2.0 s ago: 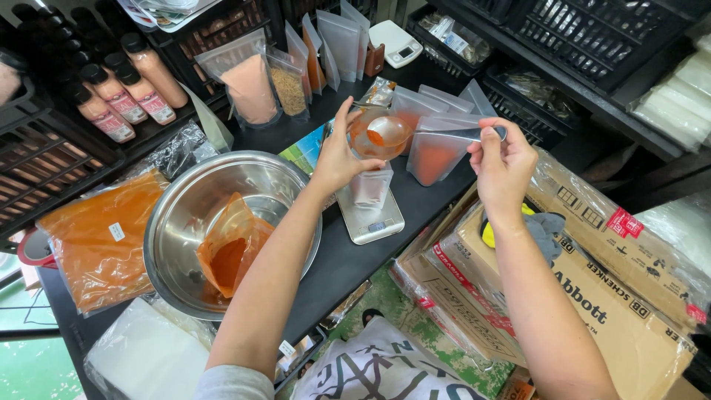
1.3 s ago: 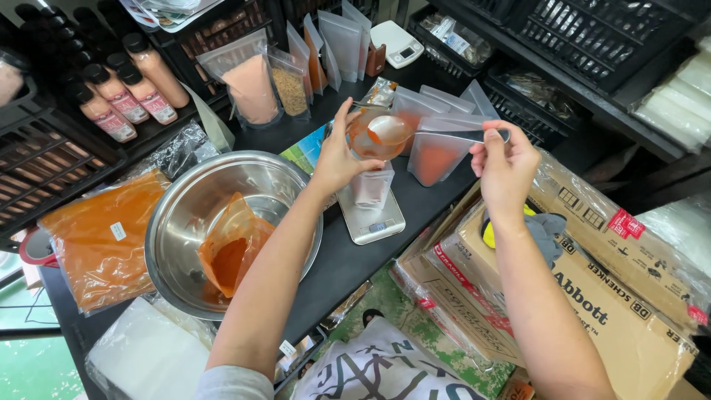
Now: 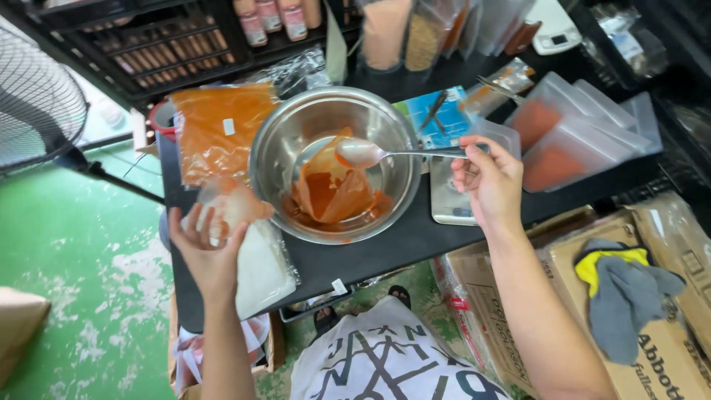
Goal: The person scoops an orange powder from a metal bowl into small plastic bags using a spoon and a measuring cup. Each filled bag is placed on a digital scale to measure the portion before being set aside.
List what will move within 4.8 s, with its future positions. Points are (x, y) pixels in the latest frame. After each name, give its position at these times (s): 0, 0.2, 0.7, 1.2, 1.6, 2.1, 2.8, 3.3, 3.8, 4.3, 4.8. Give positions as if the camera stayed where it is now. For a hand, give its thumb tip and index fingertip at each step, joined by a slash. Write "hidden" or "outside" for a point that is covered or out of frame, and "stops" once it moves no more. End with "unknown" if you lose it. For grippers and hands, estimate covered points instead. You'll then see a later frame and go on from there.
metal spoon: (402, 152) (385, 159) (397, 159) (371, 181) hidden hidden hidden hidden hidden hidden hidden
translucent plastic funnel cup: (231, 209) (248, 212) (277, 207) (291, 207) stops
frosted zip pouch: (494, 142) (494, 142) (494, 142) (494, 142) (463, 170) (501, 196) (500, 197) (539, 185) stops
left hand: (248, 227)/(169, 212) (272, 232)/(198, 213) (298, 225)/(236, 197) (301, 220)/(245, 193) (439, 188)/(424, 143) (501, 163)/(505, 167) (488, 156)/(493, 156) (476, 160)/(475, 153) (332, 136)/(373, 122) (220, 255)/(227, 224) (259, 276)/(248, 258)
right hand: (468, 148)/(461, 141) (437, 150)/(430, 143) (447, 154)/(439, 146) (396, 164)/(399, 150) (465, 140)/(468, 140) (515, 155)/(508, 156) (561, 204)/(561, 210) (575, 198)/(572, 195) (340, 211)/(335, 174) (230, 222)/(231, 202) (262, 231)/(263, 220)

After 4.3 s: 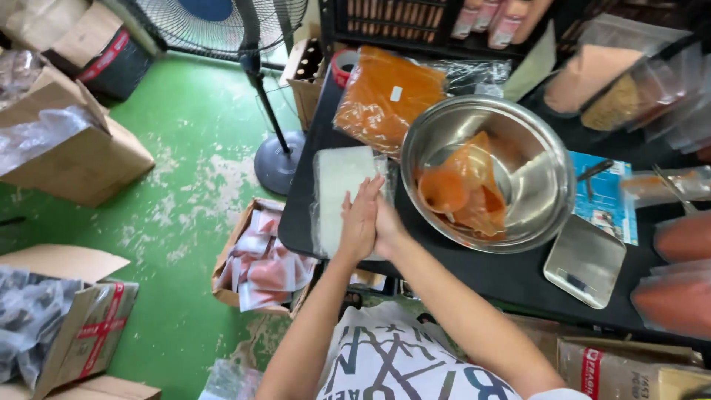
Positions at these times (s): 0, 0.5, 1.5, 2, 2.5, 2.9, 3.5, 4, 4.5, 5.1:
translucent plastic funnel cup: (442, 190) (442, 190) (442, 190) (442, 190) (442, 190) (442, 190) (442, 190) (442, 190) (442, 190) (470, 176)
frosted zip pouch: hidden (351, 190) (358, 189) (355, 162) (362, 200) (359, 216) (333, 230) (354, 216) (352, 229) (405, 222)
left hand: (371, 201)/(383, 178) (359, 236)/(356, 216) (371, 207)/(373, 208) (358, 178)/(359, 173) (369, 207)/(356, 188) (322, 232)/(307, 223) (289, 243)/(278, 233) (289, 226)/(296, 226) (410, 262)/(418, 202) (426, 247)/(383, 180)
right hand: (389, 178)/(390, 161) (396, 199)/(396, 191) (371, 204)/(363, 215) (378, 182)/(379, 189) (385, 211)/(385, 212) (389, 219)/(380, 191) (359, 245)/(350, 214) (389, 227)/(383, 203) (396, 234)/(399, 229) (472, 205)/(468, 202)

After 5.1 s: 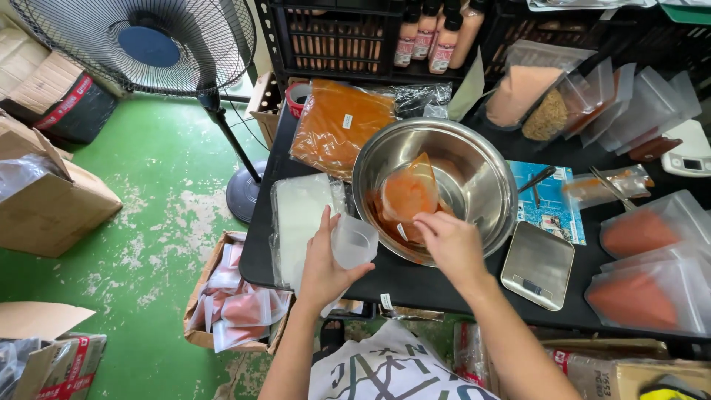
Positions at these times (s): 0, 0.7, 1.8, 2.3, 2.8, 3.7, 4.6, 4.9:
metal spoon: hidden (437, 237) (432, 221) (449, 204) (481, 179) (705, 302) (687, 281) (687, 261)
translucent plastic funnel cup: (408, 194) (383, 222) (375, 223) (378, 217) (395, 216) (610, 259) (617, 237) (628, 231)
frosted zip pouch: (353, 244) (370, 262) (368, 265) (371, 262) (386, 262) (561, 284) (571, 259) (563, 249)
left hand: (372, 267)/(324, 206) (394, 262)/(347, 209) (393, 262)/(343, 214) (398, 257)/(346, 212) (410, 252)/(362, 216) (594, 292)/(580, 223) (595, 275)/(580, 201) (577, 263)/(562, 201)
right hand: (414, 222)/(410, 219) (434, 255)/(443, 242) (453, 205)/(445, 209) (492, 201)/(483, 199) (536, 175)/(527, 174) outside (700, 311)/(689, 295) outside

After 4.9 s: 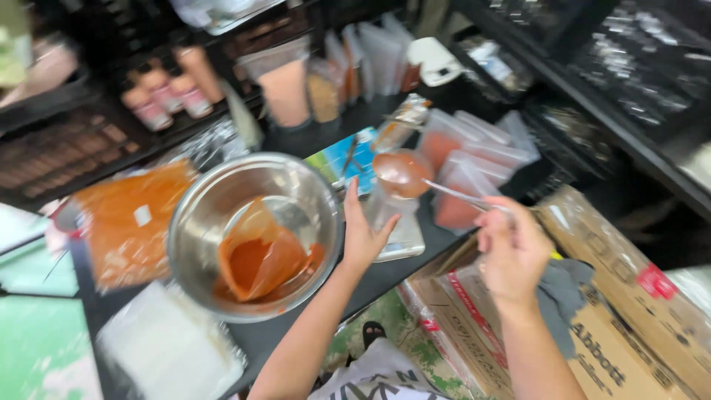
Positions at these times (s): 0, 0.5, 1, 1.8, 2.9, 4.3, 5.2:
metal spoon: (439, 188) (267, 243) (264, 259) (287, 229) (429, 153) (393, 189) (269, 250)
open plastic bag of orange powder: (261, 254) (260, 249) (253, 254) (247, 256) (244, 261) stops
left hand: (398, 218)/(354, 179) (211, 263)/(214, 245) (208, 254)/(212, 245) (195, 271)/(195, 256) (326, 155)/(344, 137) (254, 198)/(273, 170) (186, 282)/(201, 275)
right hand: (495, 212)/(487, 199) (274, 236)/(274, 235) (277, 249)/(272, 249) (326, 215)/(319, 212) (499, 153)/(487, 147) (449, 194)/(436, 186) (277, 242)/(277, 247)

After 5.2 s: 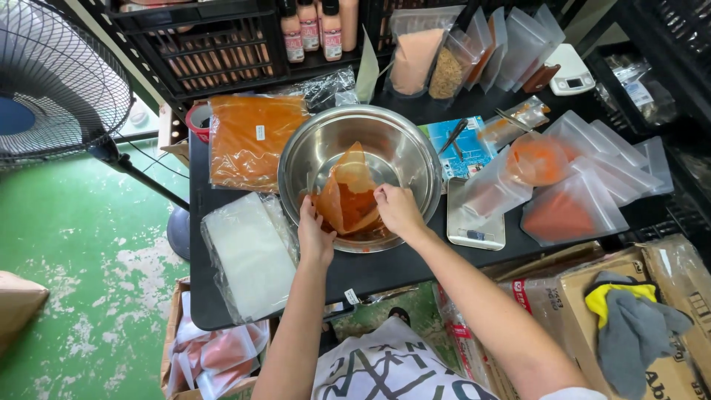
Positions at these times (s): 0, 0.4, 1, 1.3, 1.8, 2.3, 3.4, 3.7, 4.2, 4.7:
metal spoon: (367, 198) (371, 193) (394, 161) (424, 140) (571, 149) (586, 172) (425, 170) (362, 188) (362, 196) (391, 176)
left hand: (306, 195)/(309, 197) (297, 195)/(299, 193) (301, 172)/(307, 164) (345, 142)/(367, 133) (444, 139)/(467, 138) (445, 148)/(466, 147) (300, 165)/(312, 144) (279, 199)/(288, 185) (270, 204)/(282, 189) (293, 181)/(301, 167)
right hand: (377, 193)/(373, 197) (405, 183)/(397, 182) (442, 156)/(433, 153) (485, 136)/(474, 132) (651, 167)/(640, 159) (622, 184)/(610, 177) (470, 169)/(459, 162) (369, 180)/(365, 179) (392, 189)/(383, 186) (435, 172)/(426, 169)

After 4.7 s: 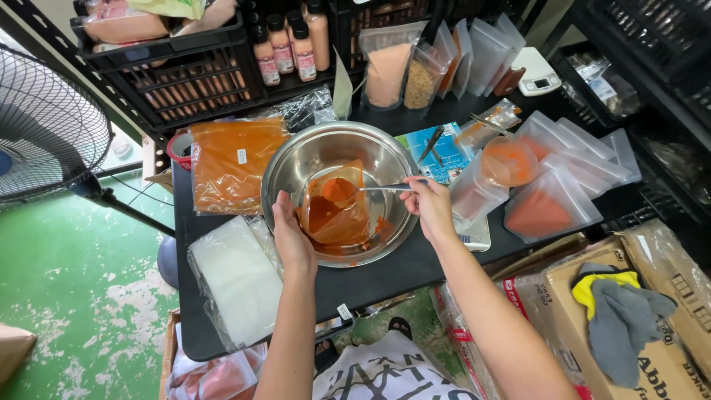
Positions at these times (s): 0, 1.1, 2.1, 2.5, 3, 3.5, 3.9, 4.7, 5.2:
metal spoon: (372, 189) (560, 173) (559, 168) (540, 186) (544, 158) (341, 201) (342, 211) (392, 174) (575, 155)
left hand: (273, 204)/(281, 189) (501, 192)/(473, 134) (510, 188)/(495, 110) (496, 213)/(465, 140) (452, 191)/(413, 144) (281, 225)/(255, 214) (265, 231)/(248, 220) (318, 211)/(316, 202) (491, 191)/(489, 158)
right hand: (413, 182)/(405, 180) (603, 180)/(590, 172) (585, 183)/(572, 174) (561, 194)/(547, 187) (611, 180)/(597, 169) (345, 199)/(341, 196) (360, 199)/(353, 200) (445, 172)/(437, 168) (654, 169)/(645, 159)

